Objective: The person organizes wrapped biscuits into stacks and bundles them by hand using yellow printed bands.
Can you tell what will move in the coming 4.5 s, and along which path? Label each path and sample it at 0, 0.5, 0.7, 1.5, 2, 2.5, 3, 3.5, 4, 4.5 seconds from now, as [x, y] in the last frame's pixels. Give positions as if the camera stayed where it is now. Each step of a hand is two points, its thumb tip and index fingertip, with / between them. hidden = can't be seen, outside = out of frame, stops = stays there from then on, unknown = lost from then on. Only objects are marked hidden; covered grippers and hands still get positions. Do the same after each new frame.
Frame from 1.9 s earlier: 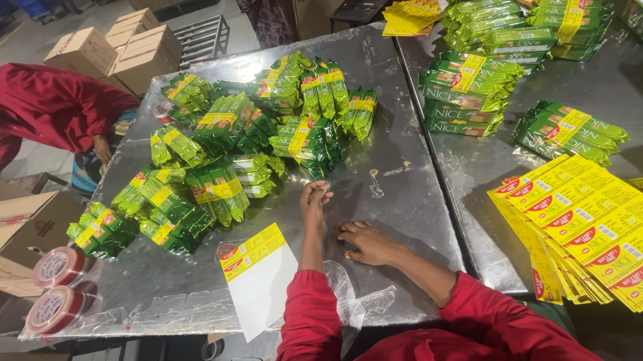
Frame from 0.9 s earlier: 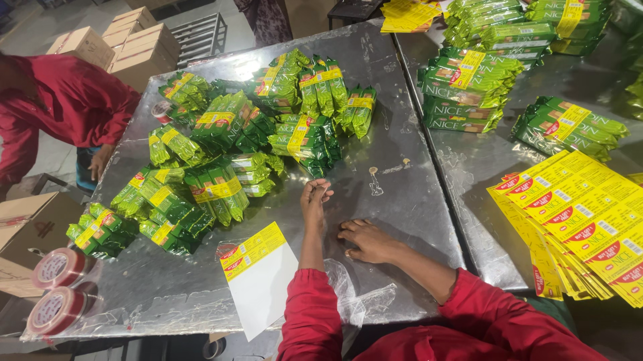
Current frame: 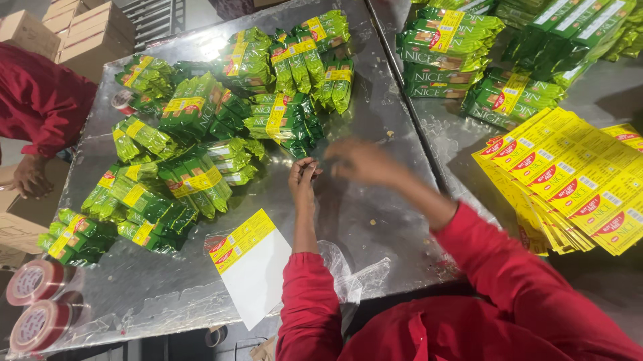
green biscuit bundle with yellow band: [450, 32] [440, 33] [413, 61] [326, 169] [244, 167] [240, 167] [195, 99] [167, 97] stops
green biscuit bundle with yellow band: [442, 62] [439, 62] [418, 85] [387, 98] [333, 106] [244, 122] stops
green biscuit bundle with yellow band: [439, 84] [437, 83] [415, 105] [346, 146] [346, 146] [346, 146] [346, 146] [376, 121] [316, 212] [236, 182]
left hand: [313, 165]/[311, 160] [311, 161]/[311, 155] [321, 166]/[320, 160] [301, 170]/[298, 164] [234, 193]/[223, 189] [233, 197]/[219, 190] [223, 199]/[241, 179] [247, 186]/[262, 171] [271, 178]/[283, 169] [265, 184]/[274, 174]
right hand: [335, 173]/[329, 154] [439, 19]/[460, 2] [411, 43]/[433, 22] [379, 132]/[381, 93] [354, 122]/[347, 90] [239, 150]/[235, 129] [210, 113]/[218, 73] [371, 115]/[384, 81] [350, 227]/[330, 189] [269, 198]/[258, 177]

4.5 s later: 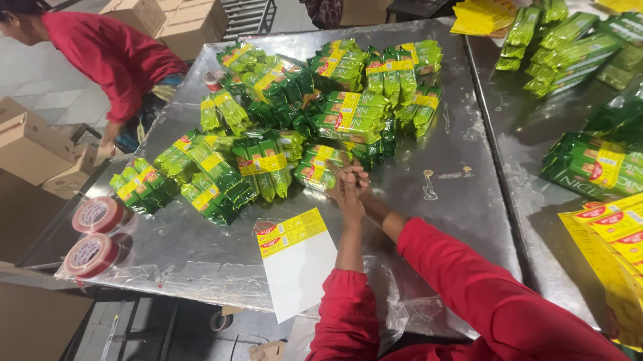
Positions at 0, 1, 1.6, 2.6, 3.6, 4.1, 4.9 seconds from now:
green biscuit bundle with yellow band: [321, 167] [309, 152] stops
green biscuit bundle with yellow band: [600, 167] [604, 150] [401, 171] [356, 178] stops
stack of green biscuit packets: hidden outside outside [514, 141] [492, 114] [477, 138] [477, 138]
stack of green biscuit packets: hidden outside outside [508, 167] [446, 192] [431, 196] [464, 245]
stack of green biscuit packets: hidden hidden hidden [495, 185] [437, 217] [426, 223] [450, 196]
left hand: [348, 176]/[357, 169] [391, 176]/[388, 175] [423, 203]/[412, 171] [440, 201]/[422, 166] [430, 197]/[411, 168] [414, 192]/[389, 173] [427, 206]/[425, 180]
right hand: [334, 192]/[330, 170] [575, 169]/[573, 125] [530, 96]/[561, 61] [517, 148]/[496, 103] [504, 135]/[514, 99] [455, 215]/[467, 188] [484, 264]/[490, 222]

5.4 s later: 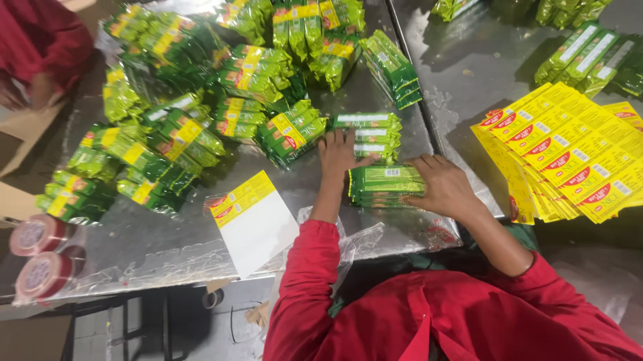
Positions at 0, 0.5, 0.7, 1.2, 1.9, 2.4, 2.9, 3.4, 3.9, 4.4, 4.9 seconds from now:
stack of green biscuit packets: [391, 69] [391, 69] [391, 69] [391, 69] [391, 69] [391, 69] [378, 62] [408, 135] [403, 166] [382, 163] [382, 163]
stack of green biscuit packets: [388, 186] [389, 187] [397, 192] [397, 201] [397, 201] [369, 171] [354, 161] [355, 152] [361, 137] stops
stack of green biscuit packets: [366, 136] [375, 132] [352, 105] [325, 135] [363, 98] [369, 130] [347, 127] [346, 122] [350, 115] stops
left hand: [379, 159]/[351, 127] [383, 157]/[382, 99] [368, 117]/[315, 71] [285, 156]/[292, 121] [362, 114]/[322, 78] [375, 127]/[375, 110] [361, 132]/[335, 109] [364, 120]/[334, 105] [394, 118]/[372, 99] [315, 228]/[310, 217] [291, 296]/[297, 292]
right hand: [404, 200]/[407, 163] [405, 201]/[410, 164] [404, 201]/[411, 153] [403, 211]/[405, 158] [388, 207]/[385, 157] [382, 182]/[364, 158] [377, 101]/[374, 79] [405, 177]/[400, 137] [387, 190]/[376, 179] [343, 244]/[333, 222] [292, 263]/[279, 241]

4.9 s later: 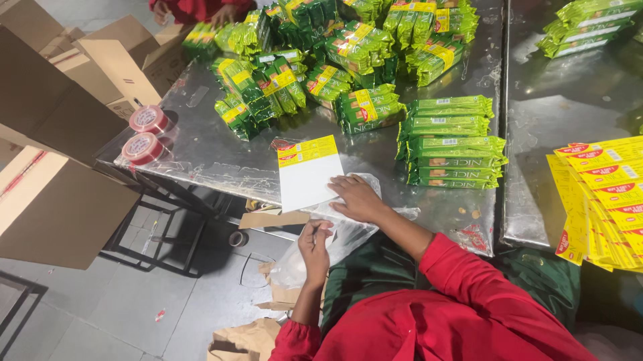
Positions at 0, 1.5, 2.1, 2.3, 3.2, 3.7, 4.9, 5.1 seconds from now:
white backing sheet with yellow bands: [310, 173] [315, 182] [320, 181] [321, 181] [319, 182] [346, 207] [380, 216] [383, 211]
yellow printed adhesive band: [305, 145] [301, 158] [308, 154] [312, 155] [313, 152] [334, 180] [357, 193] [360, 176]
left hand: [324, 225]/[329, 225] [306, 234]/[328, 232] [326, 234]/[349, 237] [329, 235]/[351, 238] [328, 230]/[349, 233] [314, 211]/[327, 201] [377, 210]/[375, 196] [372, 209]/[369, 199]
right hand: [333, 206]/[330, 185] [359, 195]/[345, 189] [362, 194]/[349, 187] [365, 196]/[351, 189] [361, 199]/[347, 191] [401, 226]/[385, 218] [379, 197]/[375, 183] [380, 205]/[380, 190]

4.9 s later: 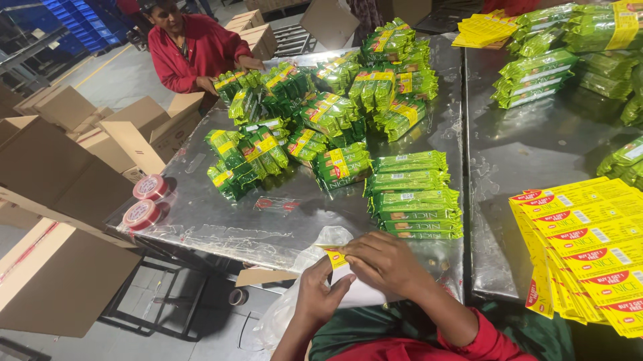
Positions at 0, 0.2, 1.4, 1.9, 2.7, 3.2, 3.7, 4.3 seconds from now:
stack of green biscuit packets: [418, 215] [418, 215] [418, 215] [418, 215] [418, 215] [418, 215] [427, 213] [442, 237]
white backing sheet with yellow bands: [354, 282] [356, 277] [366, 310] [370, 273] [309, 254] [311, 249] stops
yellow printed adhesive band: [340, 255] [341, 238] [369, 261] [409, 212] [399, 202] [383, 242] [438, 260] [477, 298]
left hand: [350, 276]/[347, 262] [347, 275]/[343, 265] [367, 288]/[357, 279] [343, 261]/[341, 249] [313, 226]/[308, 216] [361, 198]/[358, 198] [407, 218]/[393, 188] [423, 271]/[426, 245]
right hand: [349, 264]/[344, 250] [349, 272]/[348, 257] [372, 276]/[369, 260] [439, 206]/[439, 206] [436, 232]/[416, 220] [411, 283]/[402, 258] [454, 234]/[459, 230] [469, 258]/[470, 265]

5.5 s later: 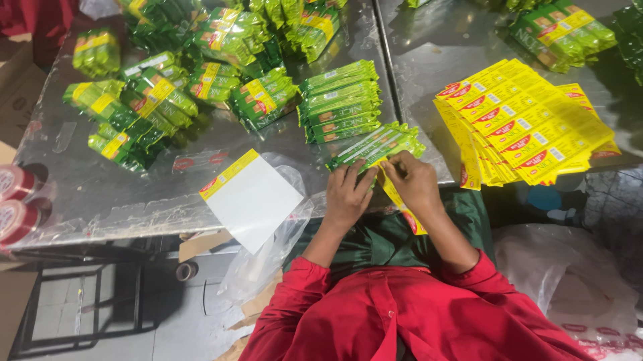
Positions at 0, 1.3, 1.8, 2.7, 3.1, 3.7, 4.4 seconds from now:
stack of green biscuit packets: [374, 150] [327, 138] [293, 171] [190, 86] stops
white backing sheet with yellow bands: [250, 200] [250, 200] [250, 200] [252, 199] [250, 209] [290, 214] [314, 216]
yellow printed adhesive band: [399, 196] [328, 146] [298, 179] [191, 76] stops
left hand: [368, 191]/[374, 167] [329, 169]/[306, 144] [307, 198]/[285, 181] [294, 174]/[269, 153] [279, 180]/[263, 169] [348, 216]/[345, 209] [314, 205]/[312, 197]
right hand: [381, 166]/[392, 163] [361, 141]/[372, 115] [329, 186]/[334, 161] [331, 197]/[328, 187] [325, 200]/[323, 188] [333, 187]/[325, 166] [347, 193]/[341, 172]

